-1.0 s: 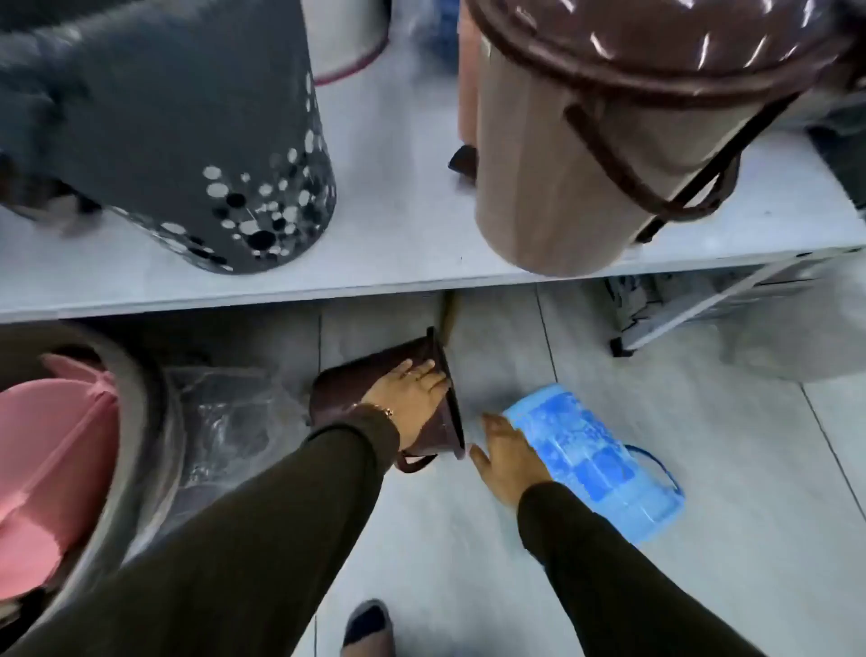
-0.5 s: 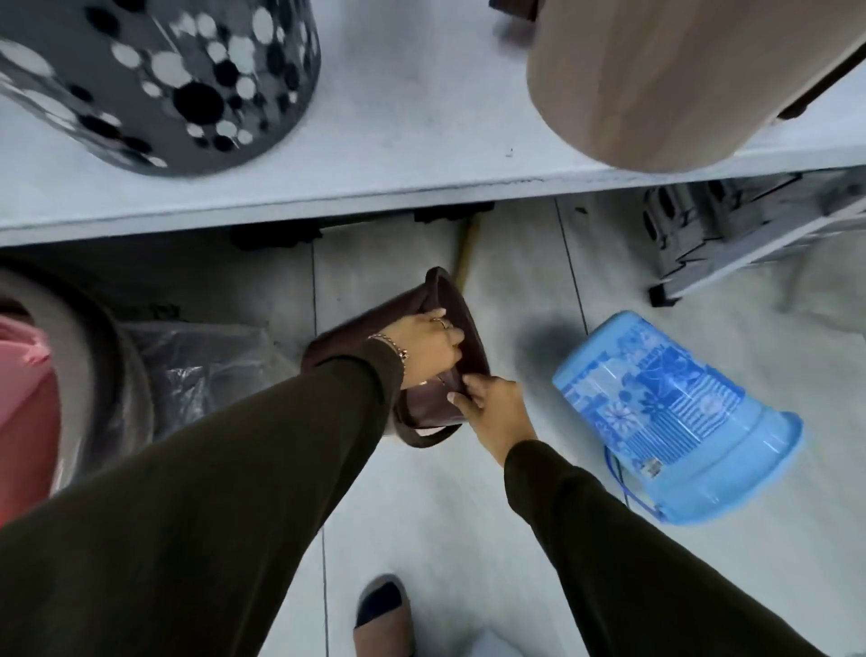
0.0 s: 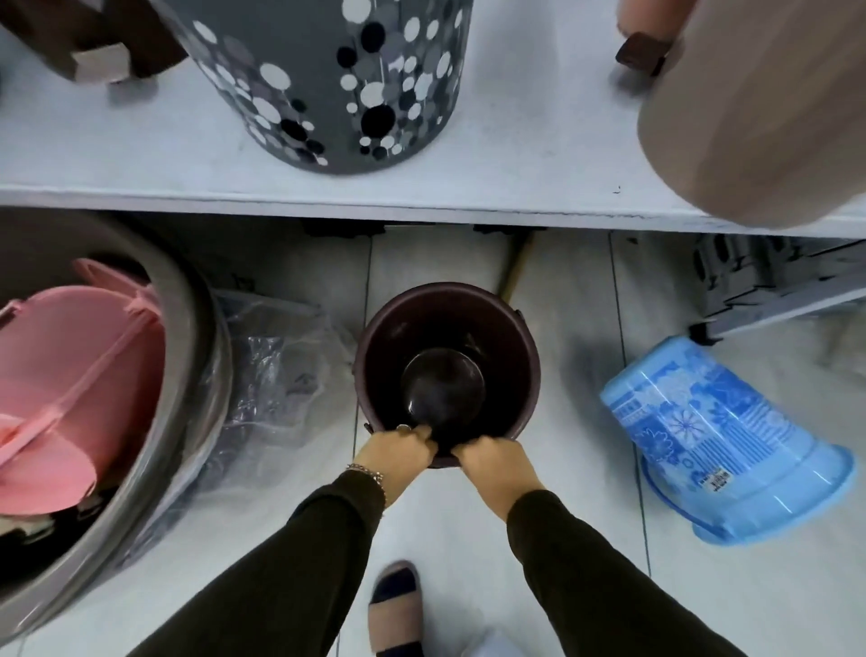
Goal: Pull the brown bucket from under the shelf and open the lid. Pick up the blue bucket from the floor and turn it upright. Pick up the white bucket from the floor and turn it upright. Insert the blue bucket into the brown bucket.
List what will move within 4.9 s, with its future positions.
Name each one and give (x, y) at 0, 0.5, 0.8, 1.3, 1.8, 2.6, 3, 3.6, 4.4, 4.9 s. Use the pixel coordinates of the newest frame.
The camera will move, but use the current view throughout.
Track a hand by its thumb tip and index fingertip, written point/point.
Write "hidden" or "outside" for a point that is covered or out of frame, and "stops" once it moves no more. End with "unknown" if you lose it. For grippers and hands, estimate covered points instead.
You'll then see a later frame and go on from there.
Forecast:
blue patterned bucket: (724, 440) (724, 440) (724, 440) (776, 481) (753, 407) (721, 384) (721, 384) (721, 384) (800, 443) (690, 483)
small white bucket: (495, 645) (495, 645) (495, 645) (495, 645) (495, 645) (495, 645) outside (575, 566) (599, 595) (599, 595)
left hand: (394, 451)/(422, 445) (524, 518)/(534, 455) (707, 610)/(678, 551) (721, 484)/(709, 471) (730, 458)/(675, 428) outside outside (558, 641)/(520, 612) (735, 507)/(701, 464) (519, 606)/(456, 567)
right hand: (474, 457)/(464, 457) (638, 501)/(629, 435) (825, 552)/(778, 484) (846, 461)/(849, 402) (865, 458)/outside outside outside (695, 569)/(681, 561) outside (805, 508)/(862, 395)

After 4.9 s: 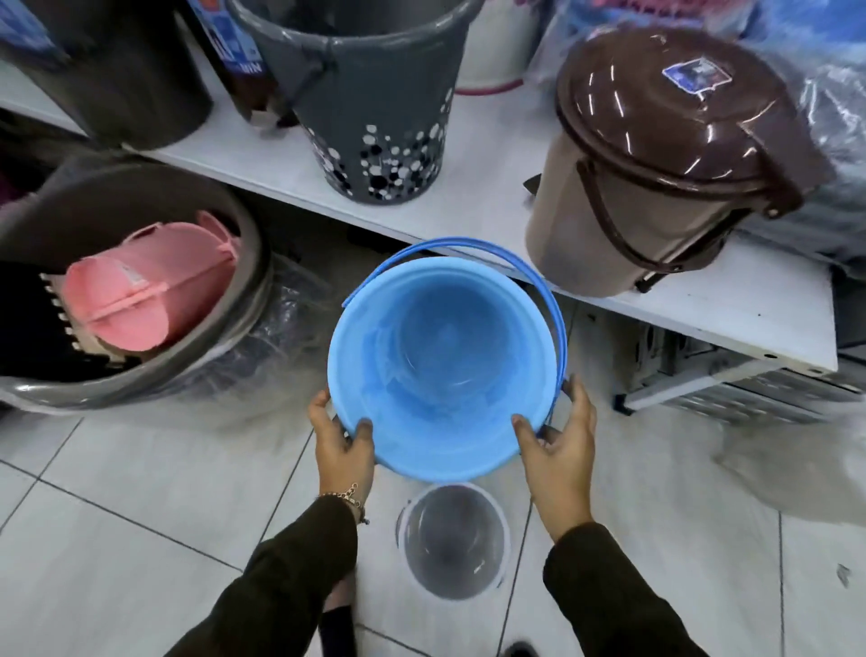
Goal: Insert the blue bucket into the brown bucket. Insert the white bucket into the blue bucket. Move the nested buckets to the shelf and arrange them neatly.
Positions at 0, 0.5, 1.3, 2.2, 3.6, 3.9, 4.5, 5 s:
dark brown bucket: (401, 359) (401, 359) (401, 359) hidden (352, 513) (282, 589) (168, 105) (339, 49)
blue patterned bucket: (442, 366) (383, 358) (373, 447) (373, 447) (338, 412) (164, 430) hidden outside
small white bucket: (455, 541) (455, 541) (454, 542) (388, 372) (348, 407) (233, 403) hidden outside
left hand: (360, 419)/(337, 386) (340, 394)/(328, 370) (416, 543)/(402, 513) (342, 401)/(324, 385) (292, 425)/(283, 398) (149, 444)/(154, 389) unknown
right hand: (510, 414)/(557, 371) (440, 408)/(466, 386) (489, 571)/(513, 544) (436, 411)/(452, 385) (405, 454)/(434, 447) (356, 499)/(434, 461) unknown

